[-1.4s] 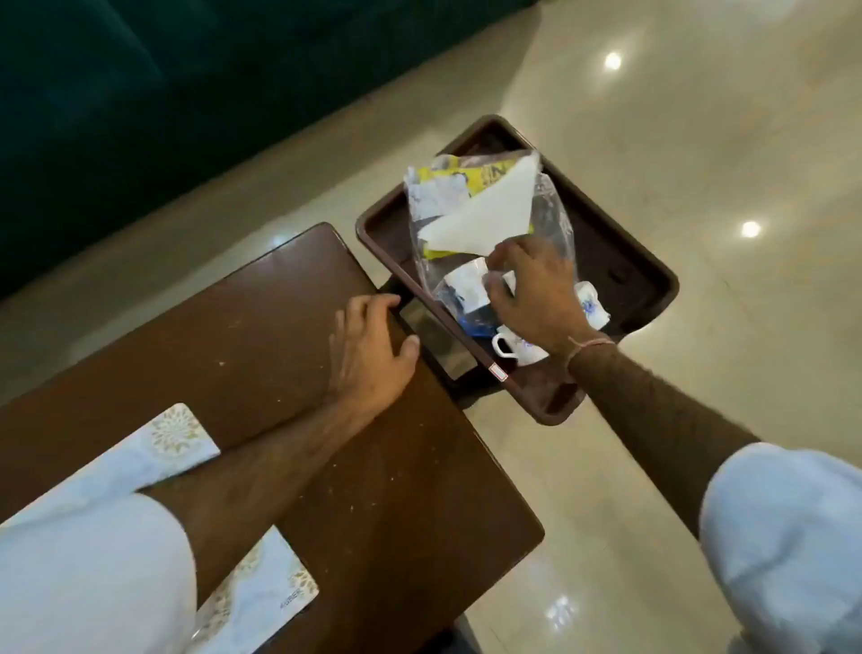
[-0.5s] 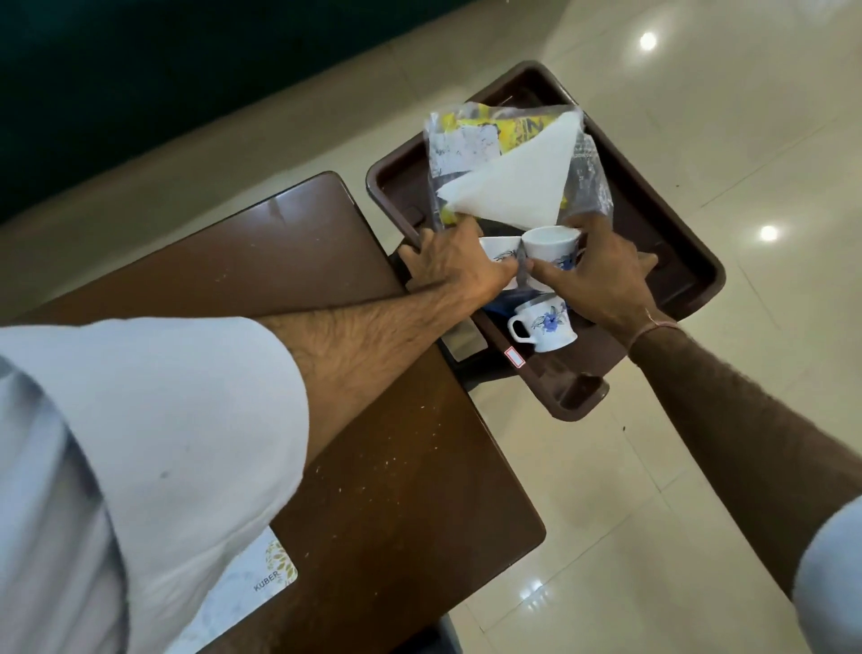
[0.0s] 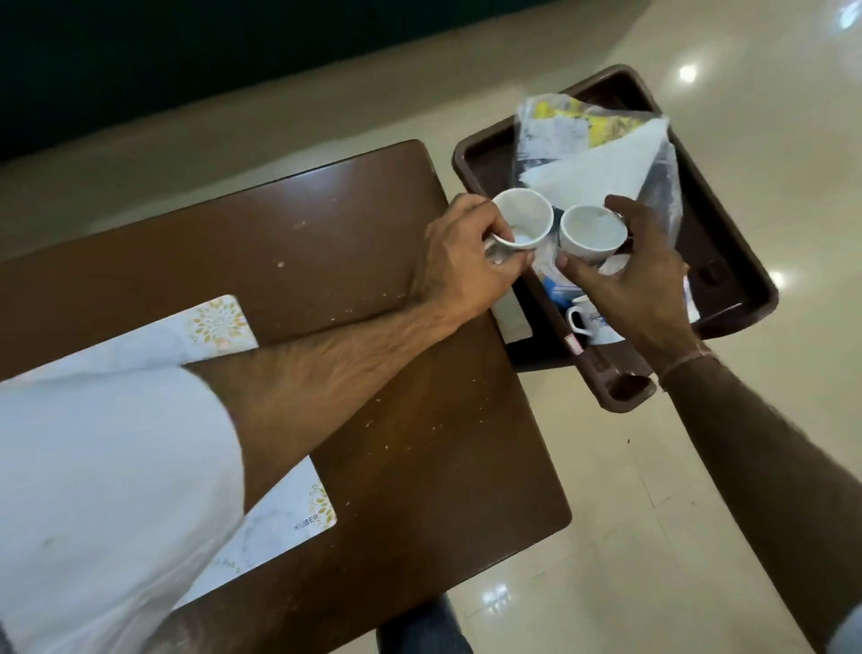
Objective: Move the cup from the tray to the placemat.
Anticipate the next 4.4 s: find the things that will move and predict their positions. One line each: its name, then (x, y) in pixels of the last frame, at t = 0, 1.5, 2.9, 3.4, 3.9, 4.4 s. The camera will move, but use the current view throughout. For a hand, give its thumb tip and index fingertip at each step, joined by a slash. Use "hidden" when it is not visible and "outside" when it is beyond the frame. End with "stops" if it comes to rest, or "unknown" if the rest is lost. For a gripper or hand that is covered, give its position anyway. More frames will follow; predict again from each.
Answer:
white cup with blue flowers: (521, 221) outside outside stops
white cup with blue flowers: (591, 235) (2, 613) hidden hidden hidden hidden
white cup with blue flowers: (597, 322) (597, 322) (597, 322) (613, 315) (628, 310) (411, 334)
white cup with blue flowers: (690, 302) (690, 302) (690, 302) (662, 299) (674, 296) (481, 367)
left hand: (527, 256)/(502, 242) outside (355, 339)/(349, 315) (633, 313)/(618, 282) (615, 325)/(617, 307) (398, 375)/(413, 289)
right hand: (559, 258)/(610, 204) (94, 578)/(7, 569) (410, 329)/(413, 289) (653, 282)/(686, 260) (652, 303)/(695, 279) (445, 395)/(489, 333)

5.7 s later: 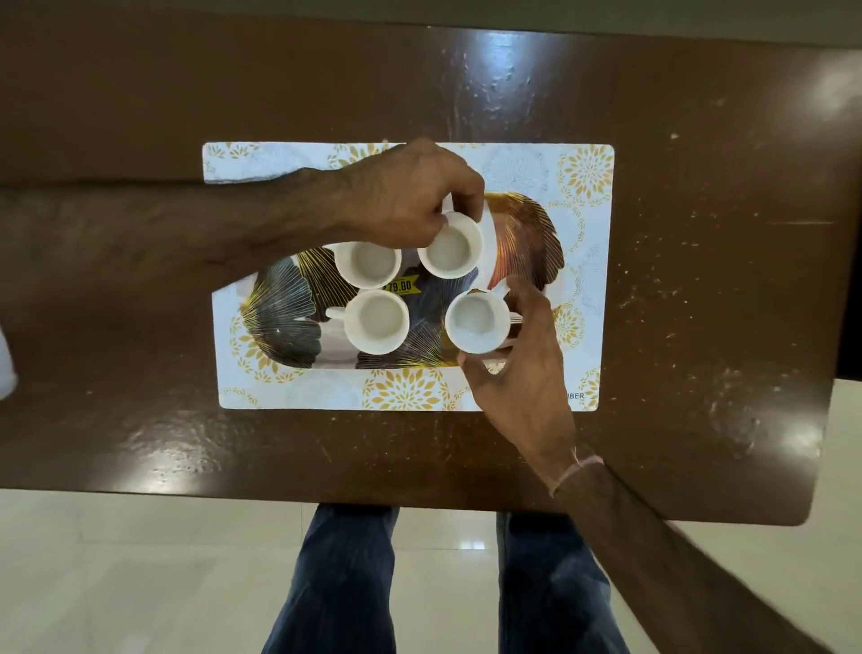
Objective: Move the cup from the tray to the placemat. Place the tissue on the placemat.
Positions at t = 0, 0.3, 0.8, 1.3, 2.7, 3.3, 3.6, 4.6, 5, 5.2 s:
white cup with blue flowers: (478, 321) (459, 324) (445, 323) (435, 321) hidden hidden hidden hidden hidden hidden
left hand: (441, 217)/(472, 214) (447, 236)/(495, 244) (375, 316)/(373, 268) (382, 298)/(388, 267) outside outside outside outside outside outside
right hand: (459, 357)/(510, 285) (449, 365)/(493, 285) (460, 310)/(455, 254) (440, 294)/(432, 269) outside outside outside unknown

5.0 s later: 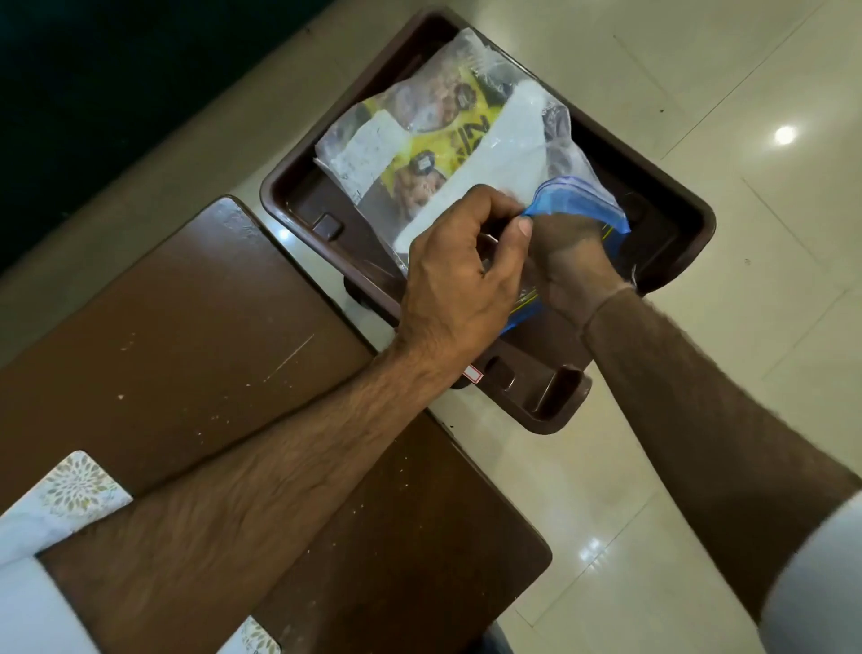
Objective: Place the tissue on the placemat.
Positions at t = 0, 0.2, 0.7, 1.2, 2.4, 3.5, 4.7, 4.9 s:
folded white tissue: hidden hidden (552, 261) (572, 402) outside outside outside outside
clear zip bag with blue seal: (465, 169) (464, 172) (468, 172) (469, 201) stops
left hand: (516, 216)/(517, 219) (517, 230)/(518, 234) (504, 227)/(501, 230) (563, 463)/(522, 402) outside outside outside outside

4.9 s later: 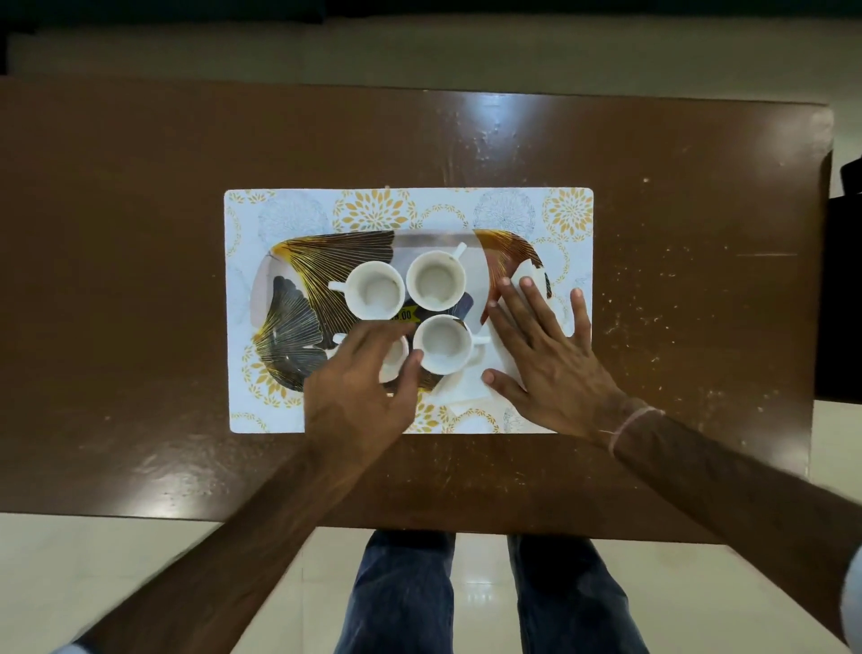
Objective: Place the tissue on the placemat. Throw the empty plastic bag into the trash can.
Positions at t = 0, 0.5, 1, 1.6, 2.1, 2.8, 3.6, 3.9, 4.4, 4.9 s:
white cup with blue flowers: (374, 291) (373, 294) (373, 290) (394, 275) hidden hidden hidden hidden hidden hidden
white cup with blue flowers: (436, 279) (436, 279) (433, 290) (465, 304) hidden hidden hidden hidden hidden hidden
left hand: (416, 353)/(407, 328) (331, 304)/(350, 264) (338, 300)/(350, 265) (537, 208)/(546, 182) outside outside outside outside outside outside
right hand: (486, 368)/(497, 302) (487, 320)/(470, 231) (469, 298)/(457, 260) (667, 273)/(668, 227) outside outside unknown

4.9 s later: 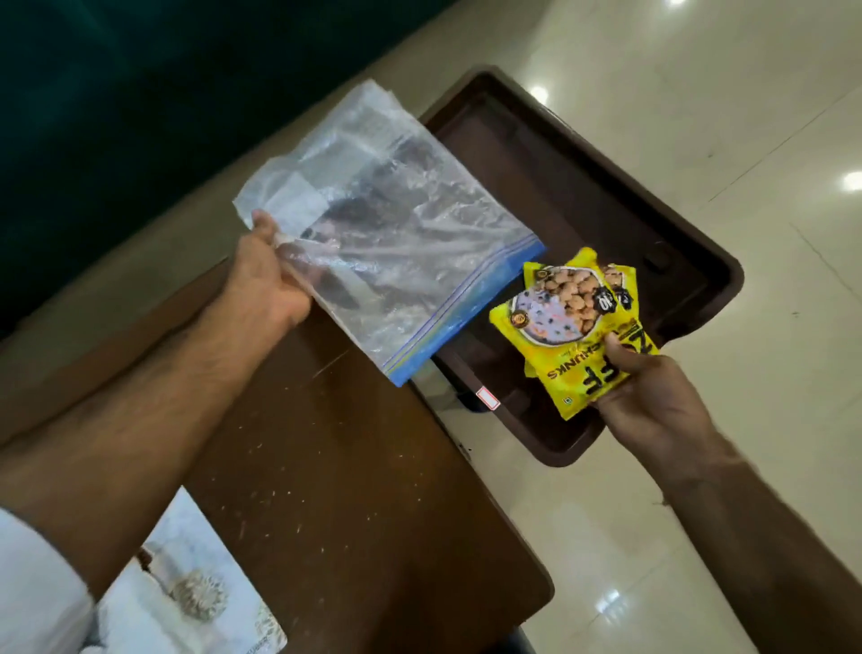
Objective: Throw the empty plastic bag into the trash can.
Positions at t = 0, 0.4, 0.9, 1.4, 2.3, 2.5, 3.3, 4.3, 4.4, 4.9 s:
clear zip bag with blue seal: (384, 232) (371, 235) (86, 214) hidden hidden hidden hidden outside outside outside
yellow snack packets: (574, 332) (523, 312) (388, 455) stops
left hand: (272, 205)/(307, 214) (339, 290)/(337, 272) outside unknown
right hand: (596, 341)/(584, 311) (573, 302)/(655, 266) (125, 106)/(237, 76) unknown

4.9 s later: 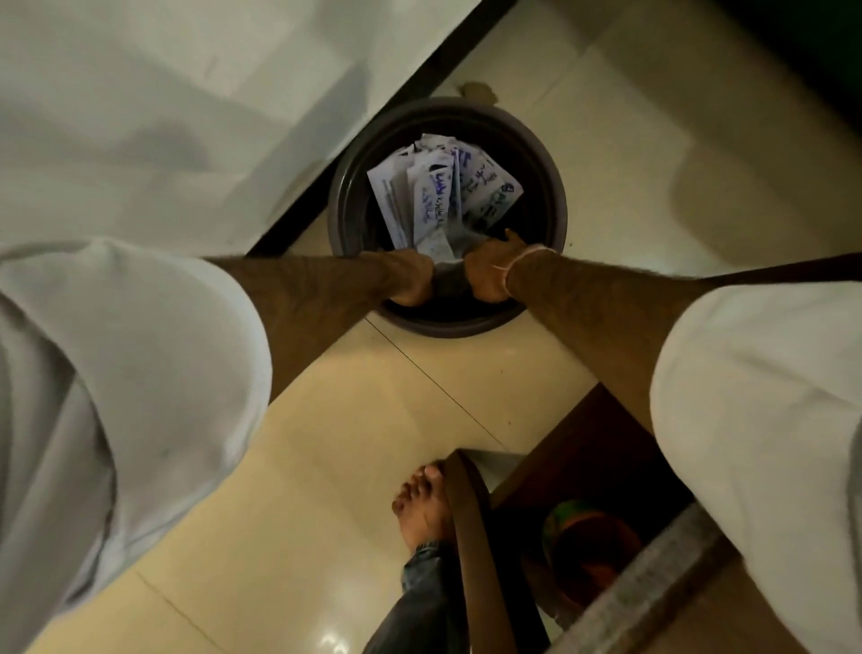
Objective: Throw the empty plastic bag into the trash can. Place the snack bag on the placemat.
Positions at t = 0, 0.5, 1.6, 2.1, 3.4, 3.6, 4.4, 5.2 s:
left hand: (447, 465)/(444, 434) (457, 223)/(454, 183) unknown
right hand: (473, 282)/(471, 269) (498, 204)/(492, 129) unknown

